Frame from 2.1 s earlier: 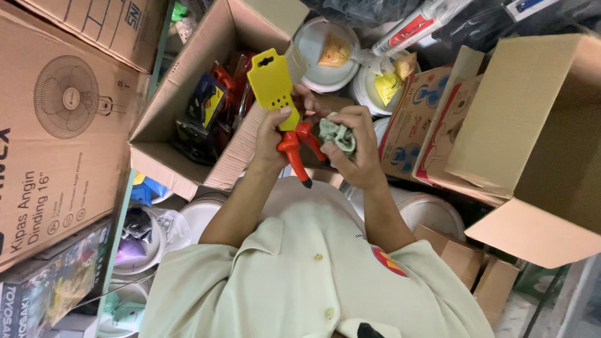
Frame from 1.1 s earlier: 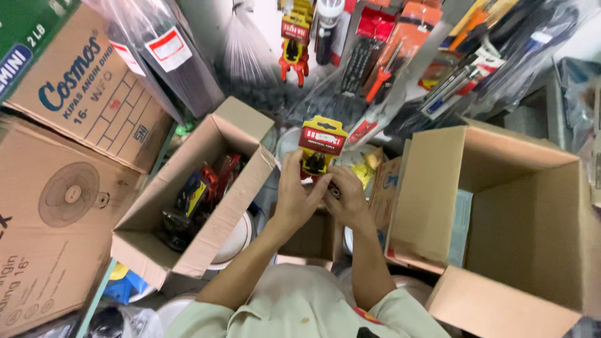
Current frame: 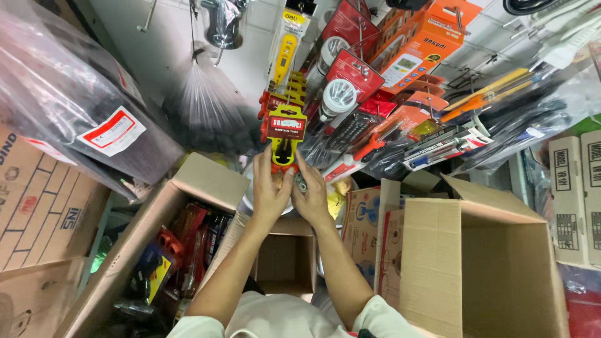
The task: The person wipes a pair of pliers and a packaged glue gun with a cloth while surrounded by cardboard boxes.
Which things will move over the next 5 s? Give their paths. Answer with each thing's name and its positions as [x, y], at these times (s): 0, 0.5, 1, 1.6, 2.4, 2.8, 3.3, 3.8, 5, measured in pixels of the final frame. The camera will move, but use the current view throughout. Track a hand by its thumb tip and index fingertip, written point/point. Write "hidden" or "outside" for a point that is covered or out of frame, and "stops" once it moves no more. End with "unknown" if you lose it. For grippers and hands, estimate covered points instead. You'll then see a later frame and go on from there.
red-handled pliers on yellow card: [285, 141] [290, 130] [287, 121] [283, 120] [268, 116] [268, 116] hidden hidden hidden
pale green cloth: [300, 183] [297, 160] [293, 142] [295, 139] [302, 209] [287, 265] outside outside [188, 321]
left hand: [291, 169]/[272, 143] [288, 143]/[274, 121] [288, 121]/[276, 103] [286, 126]/[268, 100] [303, 209]/[289, 185] [300, 304]/[294, 274] outside/[241, 335] outside outside/[159, 327]
right hand: [293, 182]/[299, 149] [292, 156]/[300, 128] [289, 136]/[300, 111] [288, 134]/[299, 112] [303, 200]/[299, 193] [308, 311]/[298, 279] outside/[256, 335] outside [178, 325]/[178, 322]

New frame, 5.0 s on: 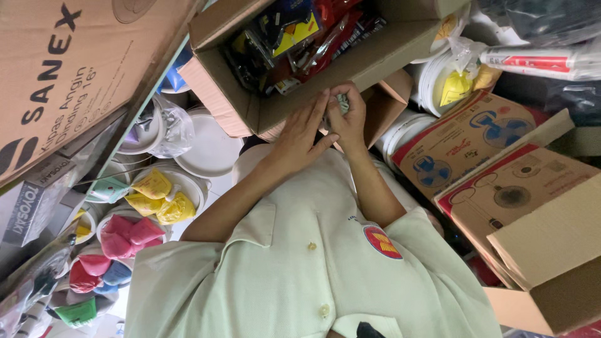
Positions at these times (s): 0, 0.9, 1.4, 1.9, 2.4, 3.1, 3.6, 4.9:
pale green cloth: [341, 103] [379, 107] [406, 110] [358, 189] [446, 233] [492, 243] [470, 254] [499, 261]
glue gun in blue and yellow pack: [289, 23] [287, 26] [365, 40] [365, 100] [441, 167] [406, 194] [432, 183] [403, 198]
left hand: [336, 138]/[322, 90] [289, 87]/[276, 57] [306, 117]/[284, 59] [347, 147]/[356, 111] [432, 228]/[453, 209] [449, 222]/[458, 208] [449, 234]/[473, 228] [423, 235]/[434, 220]
right hand: [330, 101]/[330, 98] [311, 31]/[315, 26] [412, 83]/[418, 78] [375, 166]/[370, 153] [453, 242]/[463, 247] [494, 249]/[505, 253] [469, 254]/[486, 255] [506, 261]/[529, 259]

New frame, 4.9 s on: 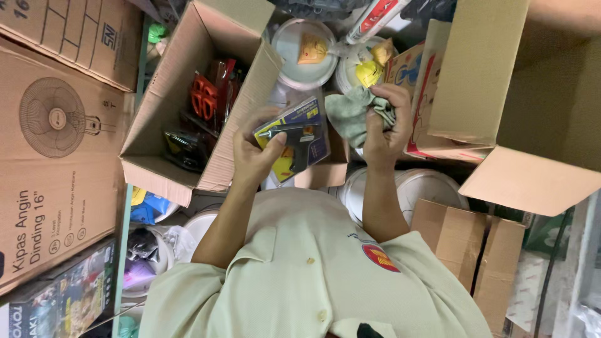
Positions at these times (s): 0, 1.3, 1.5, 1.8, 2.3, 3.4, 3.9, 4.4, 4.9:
pale green cloth: [357, 113] [318, 141] [323, 115] [331, 130] [320, 141] [299, 145] [321, 155] [310, 99] [304, 108]
glue gun in blue and yellow pack: [293, 139] [277, 103] [285, 106] [276, 101] [262, 90] [273, 95] [287, 108] [295, 122] [291, 128]
left hand: [283, 137]/[282, 120] [262, 102]/[255, 87] [263, 103]/[263, 89] [248, 101]/[245, 87] [223, 89]/[225, 80] [252, 85]/[253, 78] [262, 96]/[269, 82] [279, 105]/[292, 85] [277, 101]/[295, 92]
right hand: [365, 109]/[366, 90] [326, 139]/[317, 125] [331, 119]/[331, 102] [333, 131]/[327, 116] [332, 136]/[327, 120] [298, 146]/[304, 116] [322, 144]/[323, 124] [315, 109]/[317, 94] [303, 124]/[289, 111]

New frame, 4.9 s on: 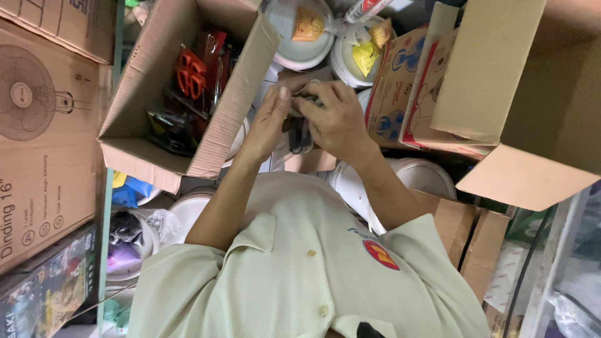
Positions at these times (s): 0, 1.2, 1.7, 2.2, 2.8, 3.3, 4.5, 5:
pale green cloth: [313, 100] [325, 112] [301, 117] [296, 110] [293, 126] [295, 130] [322, 129] [316, 111]
glue gun in blue and yellow pack: [297, 120] [303, 113] [294, 100] [296, 89] [285, 85] [273, 79] [273, 95] [288, 110]
left hand: [284, 91]/[302, 82] [285, 95]/[300, 90] [270, 85]/[288, 75] [268, 84]/[284, 70] [244, 76]/[263, 59] [228, 72]/[252, 55] [219, 88]/[244, 78] [248, 100]/[267, 92]
right hand: [310, 117]/[297, 103] [331, 107]/[325, 95] [298, 128]/[290, 108] [308, 128]/[306, 98] [296, 141]/[293, 126] [297, 150]/[297, 129] [323, 127]/[317, 110] [320, 118]/[315, 99]

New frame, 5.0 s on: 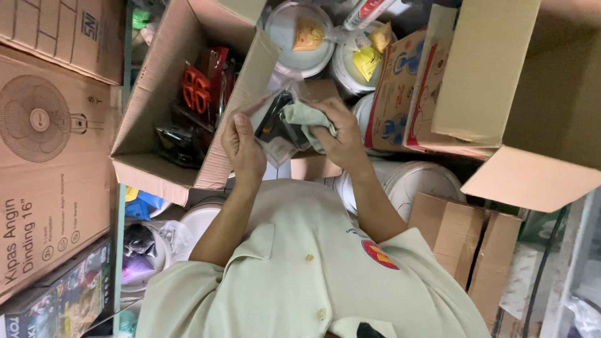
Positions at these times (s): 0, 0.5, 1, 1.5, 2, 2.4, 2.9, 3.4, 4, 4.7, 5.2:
pale green cloth: [309, 120] [355, 175] [359, 160] [365, 140] [343, 110] [397, 68] [453, 59] outside hidden hidden hidden
glue gun in blue and yellow pack: [280, 122] [323, 140] [382, 142] [397, 77] [366, 13] outside outside hidden hidden hidden hidden
left hand: [240, 116]/[259, 106] [268, 105]/[286, 109] [357, 92]/[361, 69] [359, 131]/[348, 97] [321, 76]/[317, 44] [327, 59]/[327, 30] [390, 17]/outside outside unknown
right hand: [314, 126]/[307, 109] [364, 126]/[333, 139] [370, 147]/[341, 134] [385, 111]/[388, 91] [361, 87]/[364, 67] [380, 71]/[427, 43] [454, 32]/outside outside unknown

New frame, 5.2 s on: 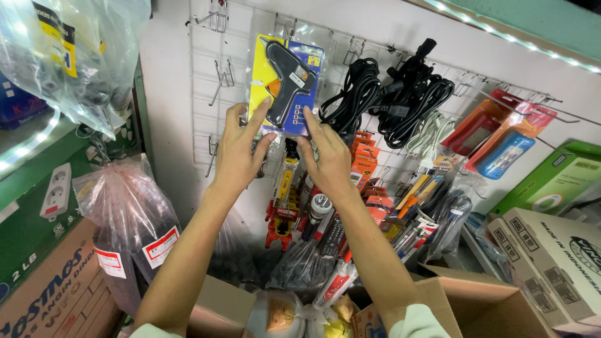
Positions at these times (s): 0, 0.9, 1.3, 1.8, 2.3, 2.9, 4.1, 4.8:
pale green cloth: hidden [293, 138] [310, 219] outside outside outside hidden outside
glue gun in blue and yellow pack: [285, 82] [273, 84] [273, 84] hidden hidden hidden hidden hidden
left hand: [273, 135]/[267, 100] [271, 145]/[261, 110] [311, 251]/[305, 204] outside/[311, 327] outside outside outside outside
right hand: [299, 138]/[307, 107] [295, 150]/[299, 116] [304, 215]/[306, 194] outside/[348, 337] outside outside outside outside

